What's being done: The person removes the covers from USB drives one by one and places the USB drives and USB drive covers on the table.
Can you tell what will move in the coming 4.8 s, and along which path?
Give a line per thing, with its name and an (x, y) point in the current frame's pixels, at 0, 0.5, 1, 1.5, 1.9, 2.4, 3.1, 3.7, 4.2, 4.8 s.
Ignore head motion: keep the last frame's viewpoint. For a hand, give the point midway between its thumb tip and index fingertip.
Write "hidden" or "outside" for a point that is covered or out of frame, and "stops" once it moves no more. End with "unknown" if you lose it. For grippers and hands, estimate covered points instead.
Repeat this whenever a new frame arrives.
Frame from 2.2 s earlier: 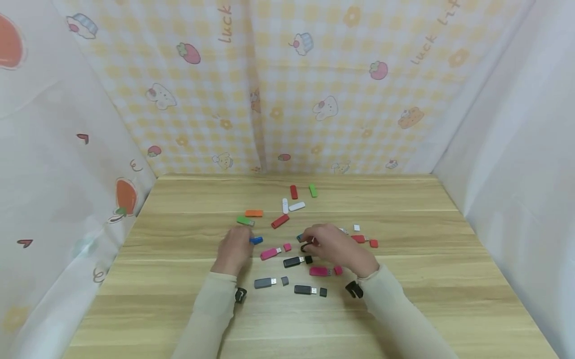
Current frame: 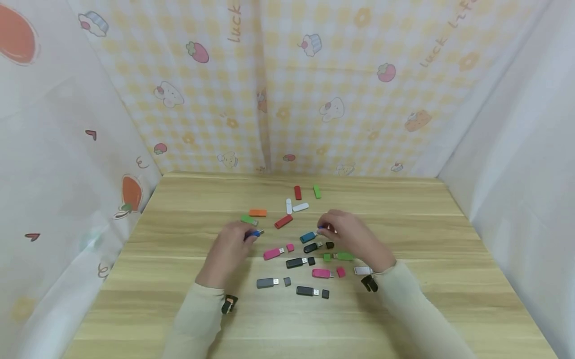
blue USB drive: (255, 233) (269, 237) (273, 241) stops
blue USB cap: (320, 230) hidden hidden hidden hidden (287, 239) stops
green USB drive: (249, 219) (249, 219) (249, 219) (249, 219) (249, 219) (251, 224) (253, 229) (275, 233) (285, 236) (288, 237)
left hand: (252, 237) (268, 241) (270, 243) (271, 244) (270, 242) (252, 227) (247, 233) (270, 235) (284, 241) (285, 242)
right hand: (316, 233) (288, 239) (283, 239) (280, 240) (282, 238) (289, 247) (297, 247) (291, 237) (287, 242) (288, 242)

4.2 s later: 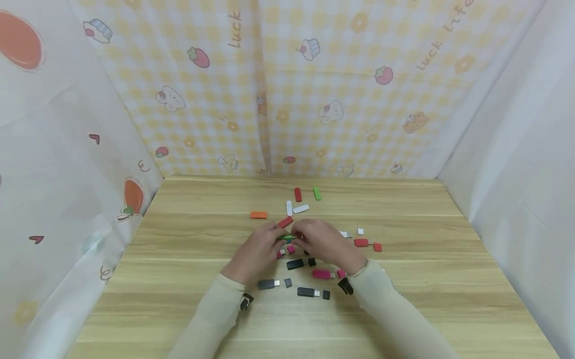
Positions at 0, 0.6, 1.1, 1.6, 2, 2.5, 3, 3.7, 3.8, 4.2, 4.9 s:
green USB drive: (286, 237) (288, 238) (284, 238) (234, 227) (258, 235) (254, 231) (248, 227) (249, 234) stops
clear USB cap: hidden hidden hidden hidden (321, 221) (289, 220) hidden hidden hidden hidden hidden
left hand: (285, 242) (286, 243) (282, 244) (228, 235) (255, 238) (250, 234) (244, 229) (243, 235) (243, 235) (243, 230) (269, 216)

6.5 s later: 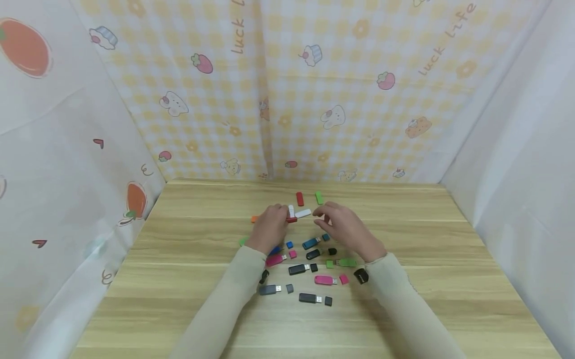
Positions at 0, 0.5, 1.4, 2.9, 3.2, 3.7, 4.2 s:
red USB drive: (291, 219) (301, 219) (256, 203) (287, 229) stops
red USB cap: hidden hidden (343, 214) (301, 225) (298, 229) stops
left hand: (285, 221) (295, 222) (256, 206) (284, 231) stops
right hand: (311, 221) (303, 223) (338, 220) (296, 230) (292, 233) (292, 232) (303, 224)

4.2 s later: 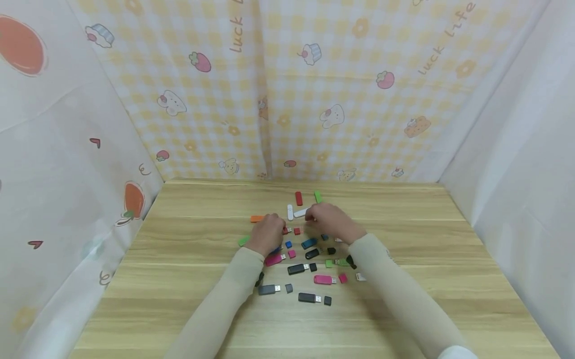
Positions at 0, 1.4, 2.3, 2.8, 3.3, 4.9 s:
white USB drive: (300, 213) (305, 212) (303, 214) (310, 218) (311, 220) (253, 206)
left hand: (279, 233) (297, 222) (292, 224) (295, 219) (305, 222) (252, 210)
right hand: (302, 224) (305, 209) (307, 213) (314, 218) (312, 222) (365, 226)

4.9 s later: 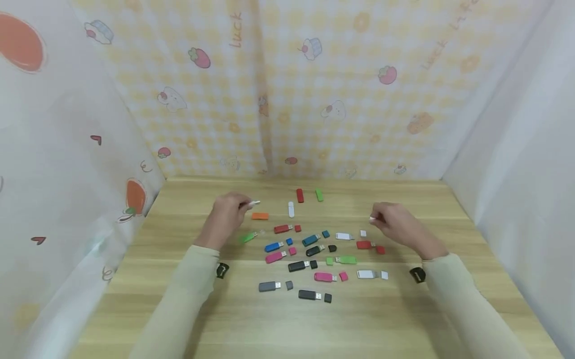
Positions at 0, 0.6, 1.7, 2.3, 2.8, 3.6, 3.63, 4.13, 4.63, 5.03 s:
white USB drive: (253, 203) (300, 218) (323, 224) (316, 225) stops
white USB cap: (372, 219) (342, 224) (331, 224) stops
lime green USB drive: (319, 195) (319, 195) (319, 195) (319, 195) (319, 195) (316, 191) (316, 191) (321, 195) (326, 195) (320, 210)
left hand: (252, 207) (299, 220) (317, 224) (309, 221) (295, 217) (292, 214) (291, 214) (291, 215) (297, 209) (310, 212)
right hand: (366, 223) (338, 228) (327, 225) (329, 220) (325, 203) (318, 197) (318, 197) (322, 199) (328, 198) (323, 213)

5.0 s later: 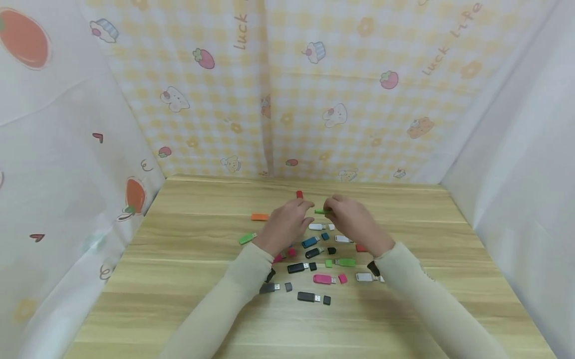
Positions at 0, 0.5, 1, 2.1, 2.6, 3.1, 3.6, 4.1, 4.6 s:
lime green USB drive: (321, 211) (318, 222) (367, 214) (356, 215) (358, 221) stops
lime green USB cap: hidden hidden hidden (328, 213) (334, 217) (340, 221) (345, 224) stops
left hand: (310, 214) (312, 226) (267, 217) (328, 217) (343, 224) (343, 224) (337, 218) (299, 209) (288, 213)
right hand: (323, 216) (318, 226) (366, 219) (359, 218) (361, 224) (360, 225) (357, 220) (346, 222) (347, 222)

